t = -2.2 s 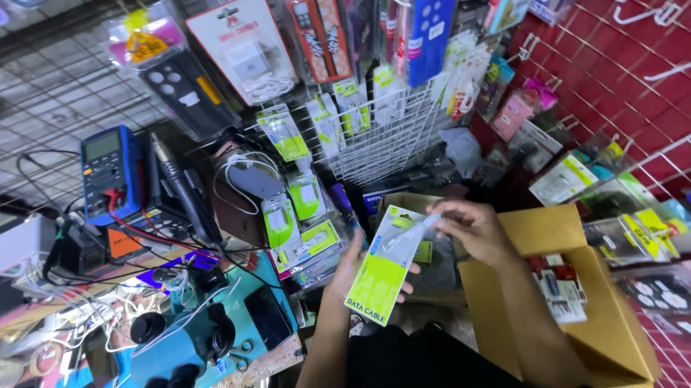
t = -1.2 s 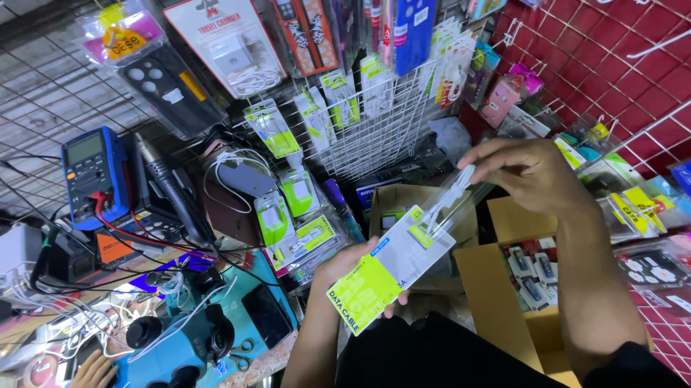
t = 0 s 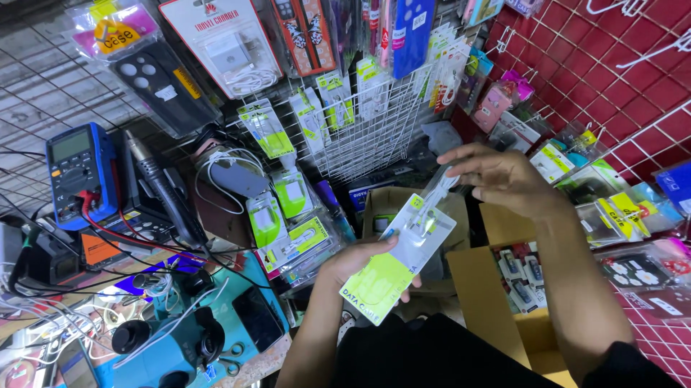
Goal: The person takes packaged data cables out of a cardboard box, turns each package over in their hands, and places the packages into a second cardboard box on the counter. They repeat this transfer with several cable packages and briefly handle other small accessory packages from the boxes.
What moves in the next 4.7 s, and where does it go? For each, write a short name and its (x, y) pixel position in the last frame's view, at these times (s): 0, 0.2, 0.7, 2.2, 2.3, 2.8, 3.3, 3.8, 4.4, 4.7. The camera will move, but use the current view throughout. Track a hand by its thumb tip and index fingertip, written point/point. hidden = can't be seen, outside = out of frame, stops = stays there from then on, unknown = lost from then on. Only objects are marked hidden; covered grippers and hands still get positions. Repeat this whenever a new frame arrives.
green and white data cable package: (397, 259) (405, 256) (410, 256) (421, 263) (421, 264) (416, 260) (417, 253) (415, 248) (432, 243) (450, 238)
left hand: (393, 237)/(419, 260) (408, 245)/(425, 254) (415, 249)/(430, 250) (400, 239)/(440, 264) (399, 240)/(439, 264) (391, 235)/(434, 256) (387, 230)/(435, 240) (379, 219)/(431, 227) (402, 212)/(434, 228) (417, 215)/(446, 227)
right hand: (471, 193)/(453, 175) (450, 185)/(446, 144) (445, 180)/(443, 152) (441, 196)/(451, 153) (440, 197)/(450, 154) (430, 204)/(440, 161) (419, 221)/(427, 177) (412, 233)/(419, 196) (431, 243)/(441, 207) (449, 245)/(463, 205)

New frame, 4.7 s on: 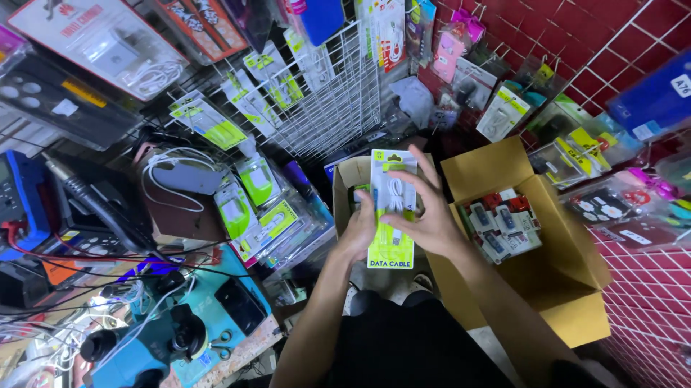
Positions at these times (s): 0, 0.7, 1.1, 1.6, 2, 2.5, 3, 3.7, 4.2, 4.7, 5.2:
green and white data cable package: (392, 210) (374, 179) (344, 161) (327, 161) (327, 159) (326, 175) (330, 176) (332, 173) (334, 171) (333, 171) (319, 142)
left hand: (359, 191)/(397, 197) (339, 171)/(387, 175) (328, 147)/(371, 165) (313, 149)/(360, 170) (306, 138)/(356, 165) (308, 148)/(357, 178) (314, 147)/(359, 187) (311, 142)/(363, 176) (311, 140)/(367, 167) (309, 139)/(368, 163) (284, 134)/(354, 138)
right hand: (385, 220)/(391, 177) (370, 199)/(380, 149) (332, 190)/(364, 128) (337, 163)/(363, 88) (354, 118)/(368, 72) (368, 125)/(344, 105) (389, 135)/(376, 122) (377, 143)/(363, 138) (381, 132)/(367, 129) (363, 143)/(354, 134) (321, 130)/(309, 25)

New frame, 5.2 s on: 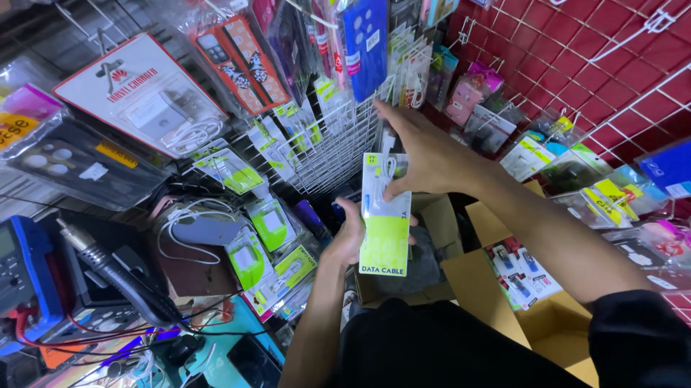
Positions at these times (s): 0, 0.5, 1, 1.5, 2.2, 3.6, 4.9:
green and white data cable package: (385, 216) (378, 212) (367, 211) (358, 245) (405, 256) (382, 225) (382, 225)
left hand: (337, 200)/(404, 199) (334, 194)/(390, 190) (326, 195)/(370, 192) (351, 236)/(361, 236) (365, 265)/(365, 261) (284, 270)/(295, 274) (262, 290)/(267, 292)
right hand: (387, 203)/(379, 99) (382, 235)/(366, 154) (364, 241)/(367, 169) (369, 264)/(375, 251) (425, 272)/(414, 270) (303, 259)/(294, 246) (283, 262)/(264, 247)

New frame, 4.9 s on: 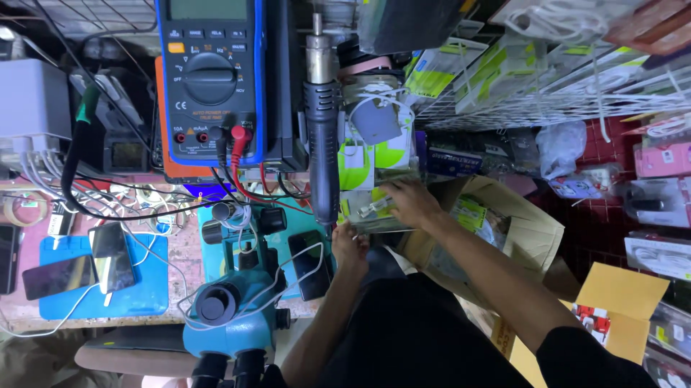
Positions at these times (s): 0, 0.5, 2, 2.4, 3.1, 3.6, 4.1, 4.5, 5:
green and white data cable package: (369, 205) (375, 214) (549, 325) (544, 308) (536, 279) (523, 265) (502, 262) (504, 249) (468, 221)
left hand: (346, 221)/(348, 226) (348, 224)/(351, 224) (607, 325)/(612, 320) (596, 303)/(603, 298) (566, 257)/(573, 266) (555, 253)/(554, 244) (498, 280)/(494, 280) (455, 263)/(450, 254) (407, 256)/(404, 249)
right hand: (391, 213)/(382, 187) (404, 231)/(400, 204) (648, 307)/(661, 293) (625, 301)/(644, 272) (582, 324)/(609, 272) (559, 309)/(587, 275) (564, 287)/(557, 280) (545, 272)/(547, 269) (470, 274)/(475, 270)

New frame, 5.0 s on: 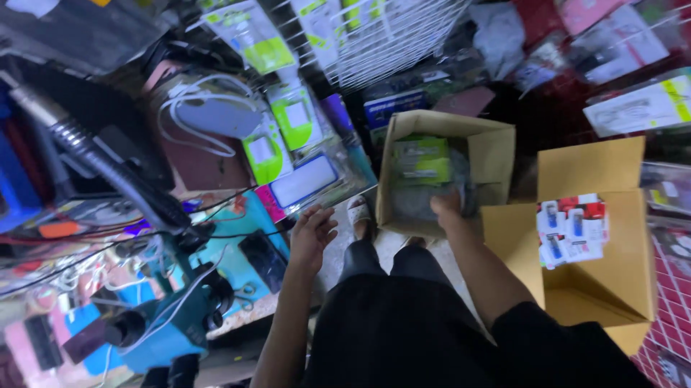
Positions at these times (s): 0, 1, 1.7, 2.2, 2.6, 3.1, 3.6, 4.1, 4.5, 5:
green travel charger package: (265, 153) (232, 135) (267, 136) (355, 155) (426, 159) (479, 174) (498, 158) (502, 167) (504, 155) (499, 155)
left hand: (320, 213)/(319, 207) (252, 153)/(232, 144) (275, 154)/(274, 149) (343, 175)/(346, 168) (396, 173)/(407, 162) (434, 182)/(452, 167) (455, 170)/(471, 155) (454, 178)/(469, 163) (460, 166)/(472, 149) (460, 160)/(473, 148)
right hand: (439, 200)/(445, 194) (263, 153)/(249, 124) (282, 150)/(287, 125) (375, 179)/(372, 134) (459, 129)/(495, 78) (517, 105)/(535, 69) (516, 115)/(526, 82) (540, 102)/(558, 65) (525, 113)/(538, 79) (515, 123)/(533, 88)

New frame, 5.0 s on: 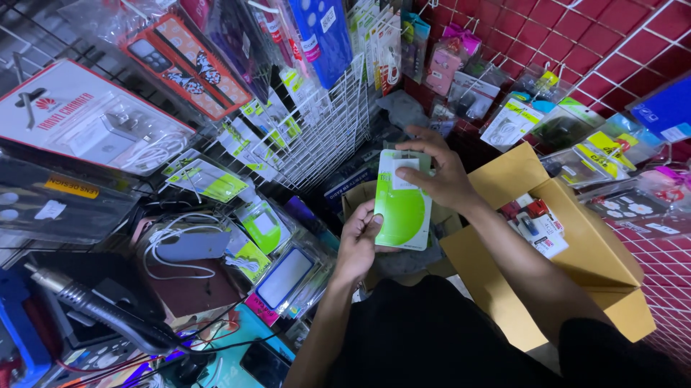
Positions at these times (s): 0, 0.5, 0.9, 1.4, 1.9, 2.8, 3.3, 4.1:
green travel charger package: (403, 200) (401, 202) (397, 201) (389, 195) (387, 235) (391, 213) (382, 218) hidden
green travel charger package: (263, 225) (263, 225) (263, 225) (263, 225) (263, 225) (263, 225) (263, 225) (247, 210)
left hand: (380, 214)/(388, 202) (379, 215)/(386, 205) (374, 217)/(383, 205) (368, 213)/(375, 201) (364, 245)/(368, 238) (331, 249)/(338, 247) (320, 224)/(325, 220) (237, 245)/(240, 241)
right hand: (402, 175)/(401, 150) (397, 178)/(397, 156) (391, 190)/(393, 169) (383, 208)/(383, 187) (389, 240)/(389, 225) (388, 218)/(394, 208) (384, 231)/(385, 227) (242, 226)/(233, 192)

